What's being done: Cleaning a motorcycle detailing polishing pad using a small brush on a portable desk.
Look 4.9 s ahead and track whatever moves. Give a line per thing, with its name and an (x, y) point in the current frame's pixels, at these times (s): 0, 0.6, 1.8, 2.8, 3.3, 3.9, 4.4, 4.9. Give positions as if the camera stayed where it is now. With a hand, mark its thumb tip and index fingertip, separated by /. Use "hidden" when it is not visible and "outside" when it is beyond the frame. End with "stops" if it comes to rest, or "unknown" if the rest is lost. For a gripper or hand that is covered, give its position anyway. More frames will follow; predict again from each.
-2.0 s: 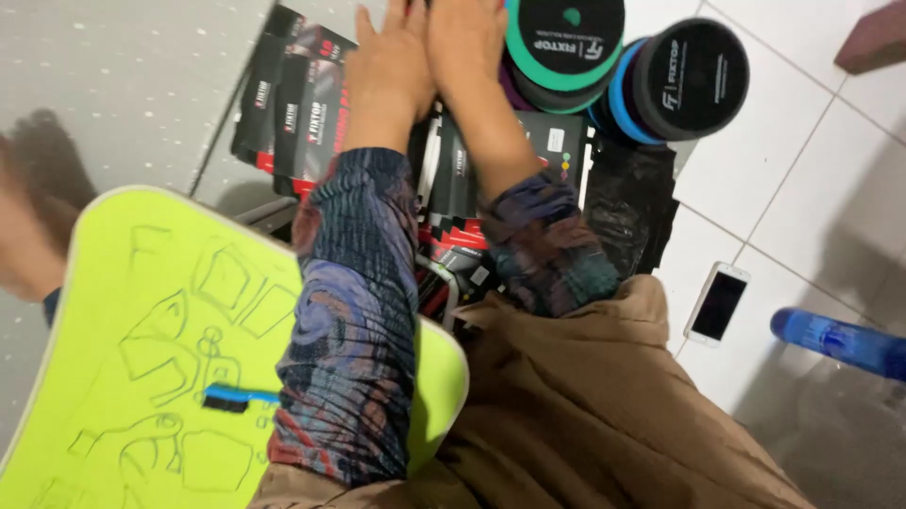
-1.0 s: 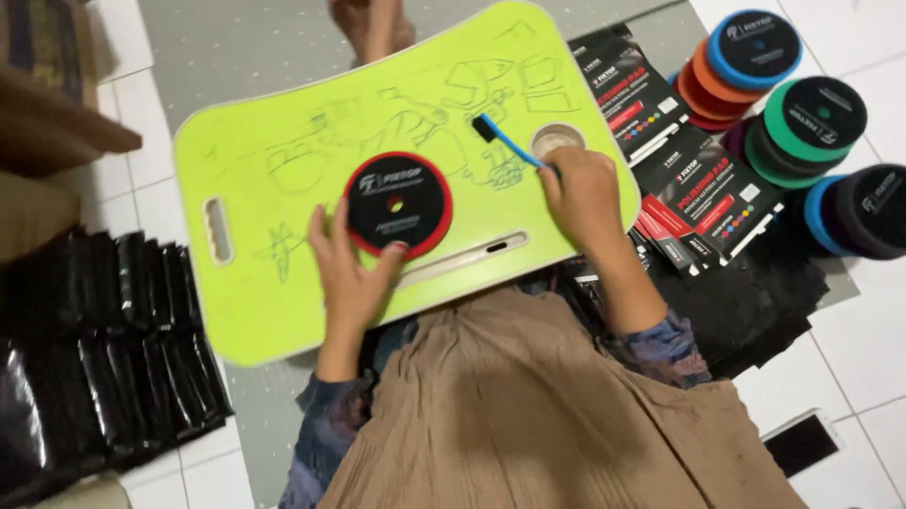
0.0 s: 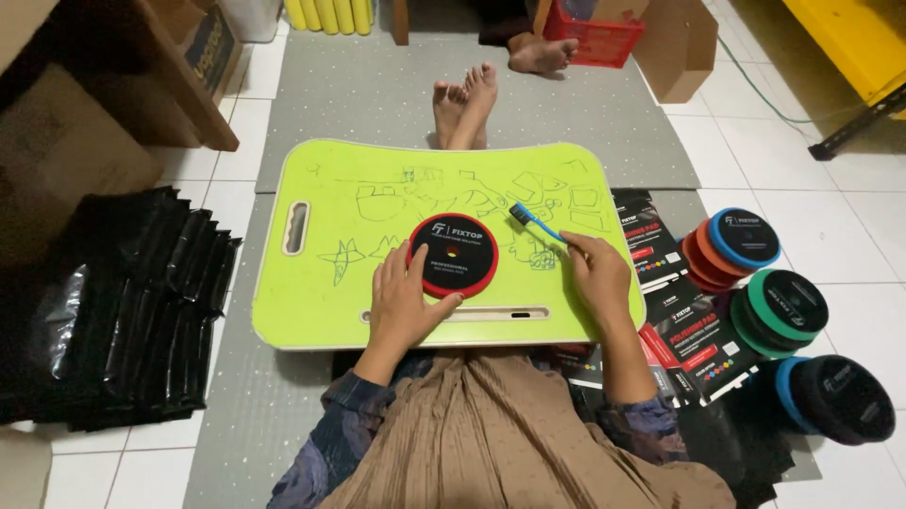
red and black polishing pad: (453, 254) (475, 271) (482, 275) (484, 275) (480, 259) (473, 245) (477, 246) (479, 249)
small blue brush: (546, 229) (490, 297) (475, 281) (558, 247) (522, 265) (547, 264) (566, 264) (529, 283)
left hand: (462, 300)/(424, 247) (467, 318)/(429, 242) (470, 314)/(425, 240) (469, 317)/(443, 277) (467, 329)/(454, 272) (465, 318)/(451, 269) (472, 317)/(453, 269) (472, 272)/(454, 272)
right hand: (573, 252)/(561, 234) (530, 303)/(514, 289) (519, 291)/(501, 278) (589, 275)/(578, 260) (552, 292)/(544, 275) (573, 288)/(568, 275) (591, 290)/(583, 275) (559, 303)/(550, 290)

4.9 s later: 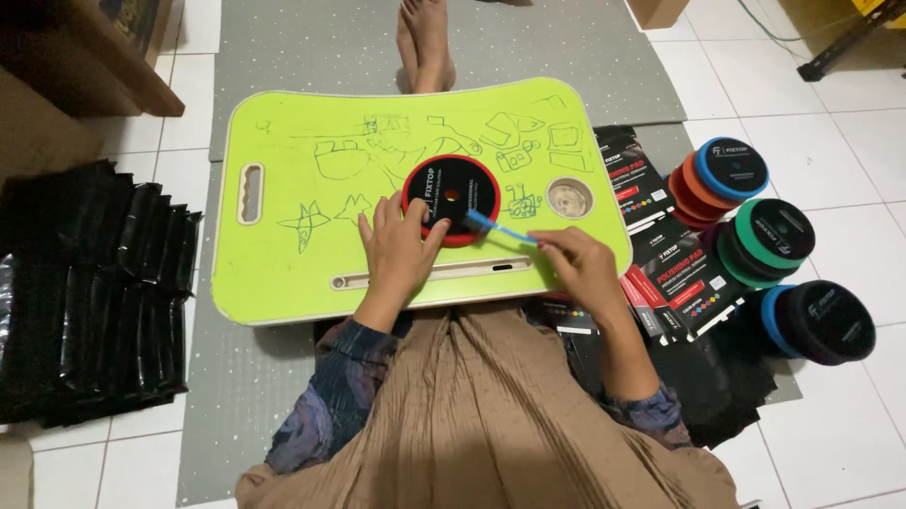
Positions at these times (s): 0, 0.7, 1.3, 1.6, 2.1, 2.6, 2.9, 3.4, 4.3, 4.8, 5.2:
red and black polishing pad: (452, 199) (466, 212) (466, 218) (465, 219) (464, 219) (465, 219) (463, 219) (464, 220) (464, 219) (466, 220) (471, 215)
small blue brush: (507, 232) (550, 209) (511, 234) (493, 247) (484, 233) (497, 204) (466, 237) (479, 189) (537, 185) (512, 222) (527, 203)
left hand: (446, 225)/(427, 226) (437, 230)/(443, 208) (481, 270)/(449, 212) (475, 268)/(446, 211) (475, 269)/(421, 189) (477, 268)/(420, 189) (473, 270)/(417, 188) (475, 270)/(415, 186) (472, 267)/(437, 210) stops
right hand: (541, 251)/(530, 237) (578, 236)/(571, 223) (546, 254)/(536, 242) (530, 262)/(519, 249) (519, 251)/(510, 237) (530, 223)/(523, 213) (505, 241)/(497, 231) (507, 207)/(504, 198) (564, 209)/(560, 199) (546, 233)/(541, 224) (554, 225)/(550, 213)

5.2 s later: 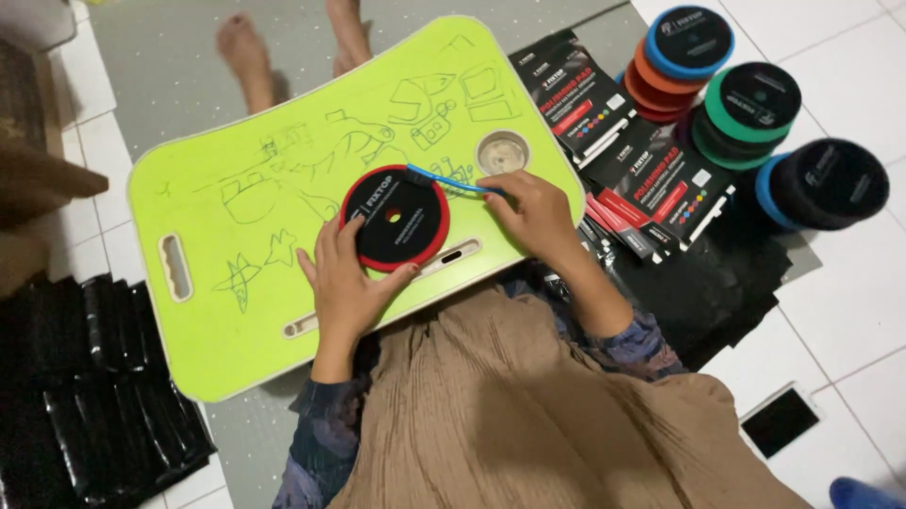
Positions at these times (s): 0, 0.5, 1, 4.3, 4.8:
red and black polishing pad: (395, 218) (391, 216) (390, 216) (337, 216) (337, 216)
small blue brush: (450, 182) (451, 175) (465, 167) (446, 166) (439, 166)
right hand: (486, 197)/(478, 185) (484, 201)/(479, 183) (491, 196)/(489, 182) (477, 182)/(476, 176) (473, 180)/(470, 175)

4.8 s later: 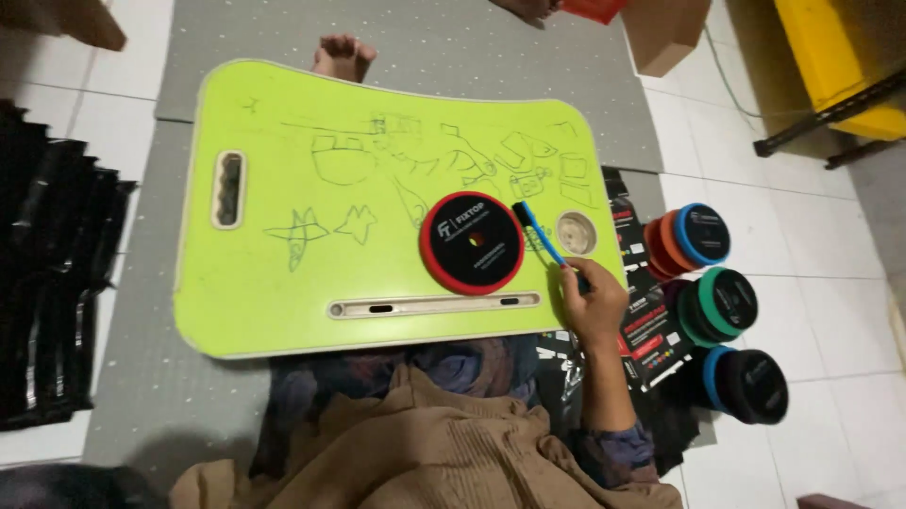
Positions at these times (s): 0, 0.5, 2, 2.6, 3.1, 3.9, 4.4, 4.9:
red and black polishing pad: (471, 243) (471, 243) (493, 241) (492, 249) stops
small blue brush: (542, 238) (539, 259) (552, 277) (577, 236) (508, 289) (487, 262) (538, 199) (502, 243)
right hand: (568, 265)/(567, 261) (564, 279)/(565, 276) (570, 302)/(564, 288) (589, 273)/(586, 260) (540, 291)/(533, 281) (520, 268)/(516, 258) (547, 234)/(547, 226) (528, 259)/(522, 249)

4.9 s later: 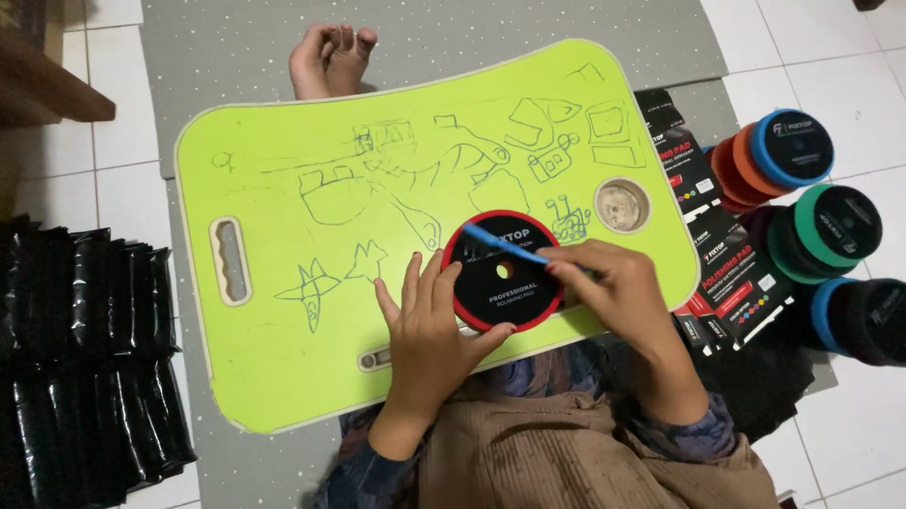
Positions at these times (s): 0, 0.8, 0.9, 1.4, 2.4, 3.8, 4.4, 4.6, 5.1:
small blue brush: (515, 249) (533, 303) (578, 248) (625, 264) (589, 293) (558, 299) (585, 255) (538, 303) (509, 309)
left hand: (511, 327)/(460, 267) (511, 326)/(459, 265) (513, 327)/(459, 265) (518, 331)/(462, 265) (517, 329)/(461, 263) (513, 335)/(452, 258) (520, 340)/(451, 257) (518, 341)/(446, 254) (518, 341)/(443, 252)
right hand: (550, 262)/(541, 250) (579, 305)/(571, 293) (611, 283)/(605, 270) (647, 302)/(639, 289) (629, 321)/(623, 307) (608, 325)/(593, 308) (611, 294)/(603, 277) (582, 323)/(569, 307) (560, 320)/(546, 304)

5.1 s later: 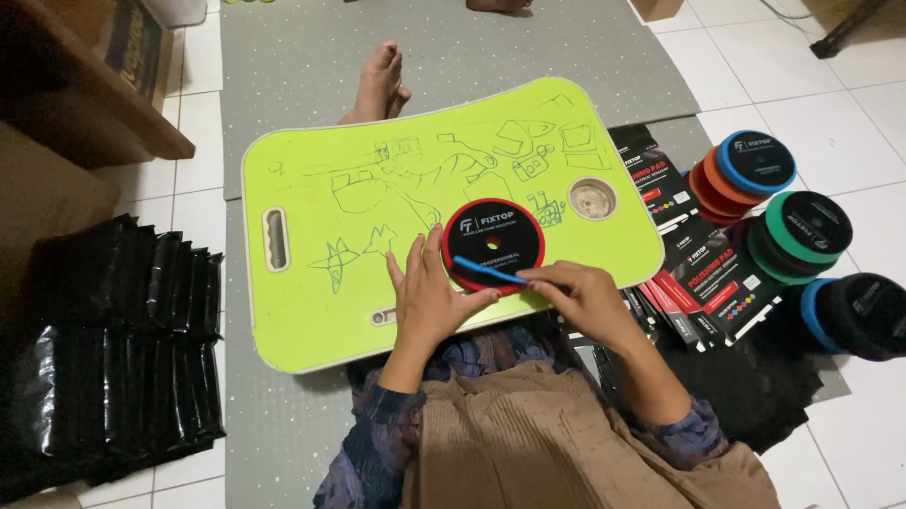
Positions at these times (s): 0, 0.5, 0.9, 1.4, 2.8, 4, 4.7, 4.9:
small blue brush: (493, 273) (514, 223) (511, 211) (534, 203) (553, 242) (576, 235) (503, 268) (540, 217)
left hand: (500, 297)/(438, 225) (499, 297)/(435, 225) (499, 296)/(433, 224) (499, 299)/(448, 230) (498, 295)/(459, 239) (499, 295)/(460, 238) (500, 294)/(444, 232) (499, 297)/(441, 230)
right hand: (535, 280)/(523, 268) (543, 253)/(536, 239) (535, 235)/(528, 223) (554, 232)/(548, 220) (583, 273)/(575, 260) (600, 268)/(593, 255) (541, 278)/(531, 267) (564, 246)/(556, 234)

